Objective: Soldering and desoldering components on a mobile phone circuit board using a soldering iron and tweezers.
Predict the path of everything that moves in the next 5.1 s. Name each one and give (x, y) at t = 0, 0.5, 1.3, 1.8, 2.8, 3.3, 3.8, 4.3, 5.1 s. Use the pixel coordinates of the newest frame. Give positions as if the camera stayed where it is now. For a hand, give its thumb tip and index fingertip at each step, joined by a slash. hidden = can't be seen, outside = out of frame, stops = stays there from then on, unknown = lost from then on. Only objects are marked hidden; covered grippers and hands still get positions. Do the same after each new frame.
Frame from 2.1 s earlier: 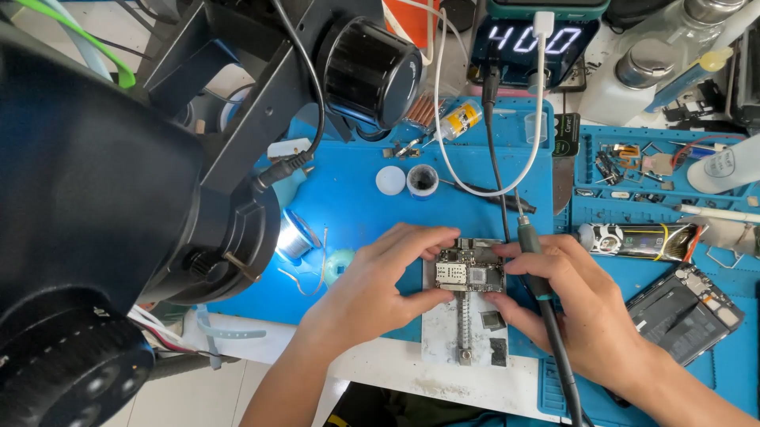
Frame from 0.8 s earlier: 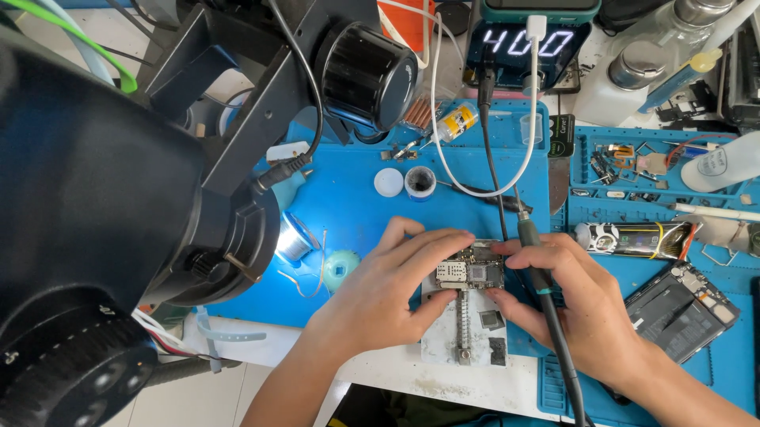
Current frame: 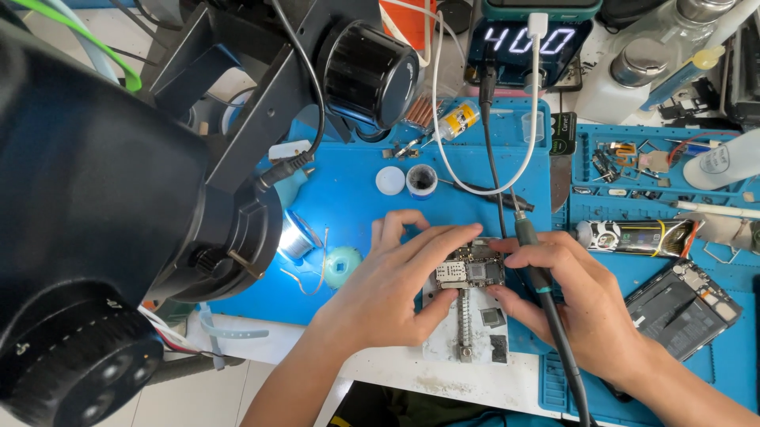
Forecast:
left hand: (456, 293)/(475, 231) (458, 293)/(479, 232) (467, 240)/(466, 235) (449, 237)/(465, 226) (446, 284)/(463, 234) (450, 278)/(462, 228) stops
right hand: (499, 298)/(511, 262) (499, 297)/(513, 262) (502, 297)/(515, 264) (500, 296)/(515, 266) (498, 294)/(513, 262) (493, 288)/(510, 257) (495, 283)/(508, 254) stops

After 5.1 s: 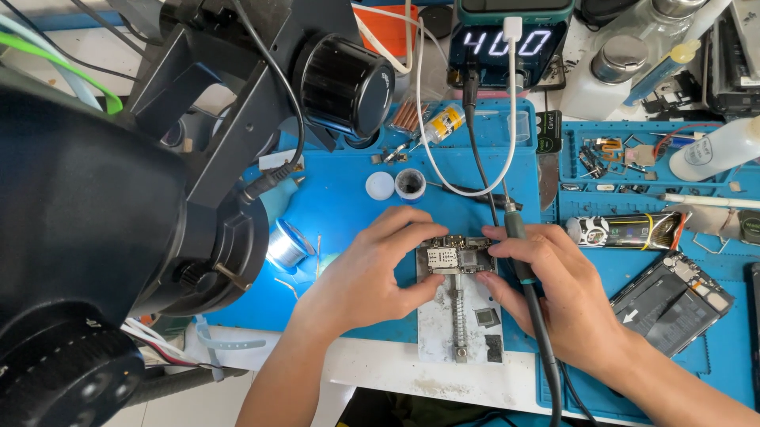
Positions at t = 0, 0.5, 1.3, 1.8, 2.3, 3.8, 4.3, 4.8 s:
left hand: (442, 279)/(448, 231) (441, 280)/(448, 232) (444, 279)/(452, 233) (443, 280)/(452, 234) (458, 347)/(469, 233) (449, 280)/(452, 244) (458, 288)/(457, 232) (458, 284)/(456, 236)
right hand: (486, 281)/(496, 252) (484, 282)/(494, 252) (484, 286)/(497, 253) (468, 291)/(484, 240) (468, 285)/(483, 243) (467, 286)/(489, 247) (467, 281)/(488, 244) (463, 371)/(483, 257)

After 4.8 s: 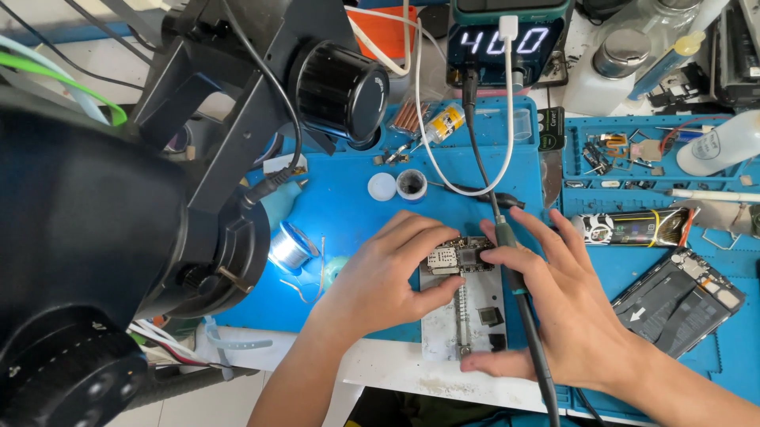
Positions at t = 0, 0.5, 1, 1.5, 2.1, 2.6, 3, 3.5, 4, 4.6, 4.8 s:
soldering iron with green and black handle: (514, 278) (510, 283) (510, 280) (510, 302) (489, 362) (488, 357) (489, 353) stops
right hand: (467, 369)/(486, 255) (463, 370)/(482, 257) (464, 363)/(483, 256) (462, 359)/(480, 281) (460, 363)/(474, 369) (461, 359)/(476, 372) (462, 366)/(475, 368) (462, 362)/(481, 373) stops

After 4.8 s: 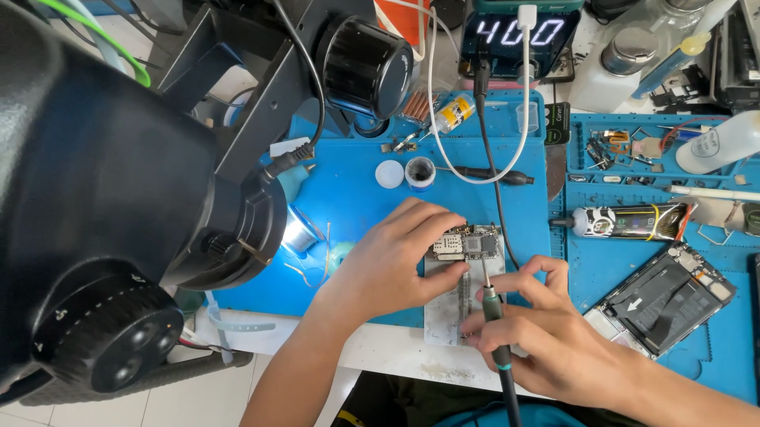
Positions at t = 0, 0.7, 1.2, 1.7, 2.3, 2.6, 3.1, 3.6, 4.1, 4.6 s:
soldering iron with green and black handle: (498, 334) (500, 333) (552, 295) (529, 248) (525, 243) (525, 247) stops
left hand: (465, 267)/(463, 221) (466, 268)/(464, 221) (466, 268)/(466, 220) (467, 273)/(466, 225) (469, 270)/(466, 219) (465, 271)/(465, 220) (461, 287)/(453, 259) (480, 349)/(464, 341) (478, 336)/(467, 340) (493, 329)/(470, 343)
right hand: (480, 346)/(490, 353) (483, 343)/(491, 350) (536, 308)/(522, 316) (485, 266)/(521, 260) (481, 266)/(513, 255) (481, 267)/(512, 252) (485, 268)/(512, 254) stops

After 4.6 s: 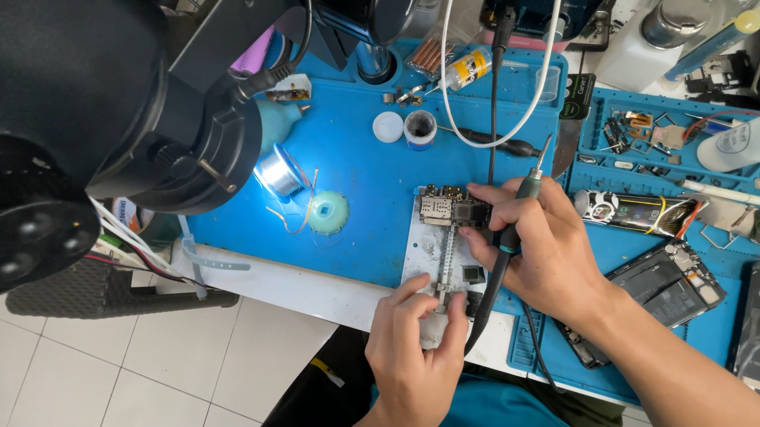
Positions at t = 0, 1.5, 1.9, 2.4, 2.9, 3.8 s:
left hand: (463, 297)/(435, 308) (453, 332)/(454, 326) (436, 306)/(443, 294) (440, 286)/(449, 268) (444, 282)/(451, 266) (454, 284)/(454, 258)

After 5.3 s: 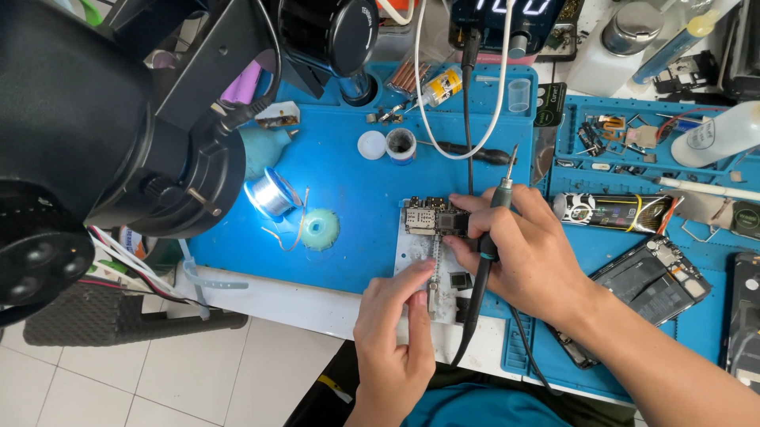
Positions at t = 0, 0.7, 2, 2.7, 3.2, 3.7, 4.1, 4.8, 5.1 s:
soldering iron with green and black handle: (492, 229) (492, 230) (493, 231) (491, 245) (483, 234) (485, 228) (484, 228) (500, 277) (467, 273)
left hand: (421, 295)/(429, 266) (433, 291)/(435, 283) (437, 296)/(427, 290) (437, 298)/(429, 292) (433, 302)/(429, 296) (433, 300)/(426, 296) (433, 300)/(436, 295) (431, 300)/(432, 301) (432, 303)/(432, 304)
right hand: (452, 240)/(481, 233) (451, 241)/(481, 234) (452, 243)/(483, 233) (442, 301)/(484, 254) (433, 297)/(472, 240) (434, 280)/(477, 236) (432, 275)/(476, 236) (455, 282)/(486, 299) (433, 274)/(452, 283)

